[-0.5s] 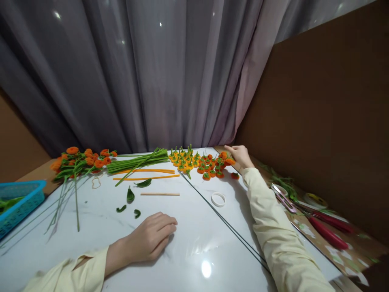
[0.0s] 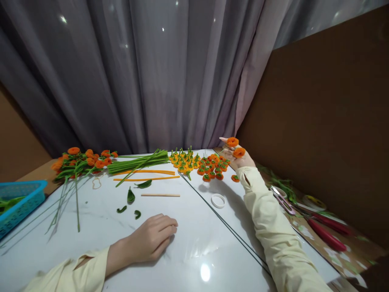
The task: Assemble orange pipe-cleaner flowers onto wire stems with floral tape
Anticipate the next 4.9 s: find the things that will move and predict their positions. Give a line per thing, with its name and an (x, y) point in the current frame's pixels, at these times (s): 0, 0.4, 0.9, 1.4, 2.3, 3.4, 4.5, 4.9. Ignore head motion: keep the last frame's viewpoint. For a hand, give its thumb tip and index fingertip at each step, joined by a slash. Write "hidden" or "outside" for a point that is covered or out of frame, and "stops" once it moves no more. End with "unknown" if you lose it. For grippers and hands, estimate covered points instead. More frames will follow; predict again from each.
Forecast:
orange pipe-cleaner flower: (232, 142) (206, 147) (166, 190) (153, 191) (156, 197) (151, 178) (155, 186) (155, 188)
orange pipe-cleaner flower: (239, 152) (213, 157) (175, 195) (170, 197) stops
left hand: (168, 234)/(178, 236) (168, 234)/(177, 237) (167, 228)/(175, 230) (167, 224)/(174, 227) (160, 198)/(160, 191) (150, 189)/(151, 177) (150, 190)/(154, 182) (154, 186)/(159, 182)
right hand: (225, 140)/(219, 141) (200, 142)/(199, 147) (161, 174)/(176, 182) (165, 181)/(170, 179) (159, 192)/(163, 193) (154, 180)/(153, 179) (153, 186)/(159, 186) (156, 184)/(161, 185)

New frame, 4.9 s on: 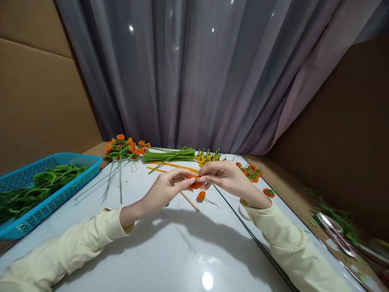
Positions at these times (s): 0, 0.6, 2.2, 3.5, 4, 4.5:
orange pipe-cleaner flower: (194, 182) (191, 183) (193, 190) stops
orange pipe-cleaner flower: (269, 193) (269, 193) (259, 184) (202, 189) stops
left hand: (194, 180)/(197, 178) (194, 176)/(195, 177) (190, 199)/(193, 188) (190, 199)/(193, 188) (189, 204)/(195, 198) (189, 200)/(194, 194)
right hand: (199, 179)/(200, 181) (204, 176)/(198, 183) (250, 175)/(256, 174) (205, 176)/(204, 174) (248, 179)/(249, 179) unknown

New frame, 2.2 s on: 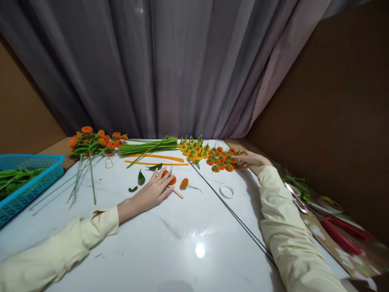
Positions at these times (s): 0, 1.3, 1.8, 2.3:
orange pipe-cleaner flower: (238, 165) (184, 176) stops
left hand: (173, 188)/(176, 177) (172, 188)/(176, 177) (172, 193)/(178, 187) (171, 190)/(177, 182)
right hand: (230, 158)/(236, 156) (187, 164)/(185, 161) (228, 161)/(229, 161) unknown

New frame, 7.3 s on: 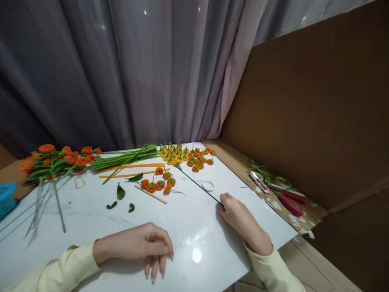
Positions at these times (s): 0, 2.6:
long green wire stem: (210, 195) (65, 205)
green floral tape roll: (283, 182) (246, 162)
left hand: (176, 250)/(172, 260) (93, 174)/(100, 187)
right hand: (228, 206)/(223, 209) (247, 164)/(250, 166)

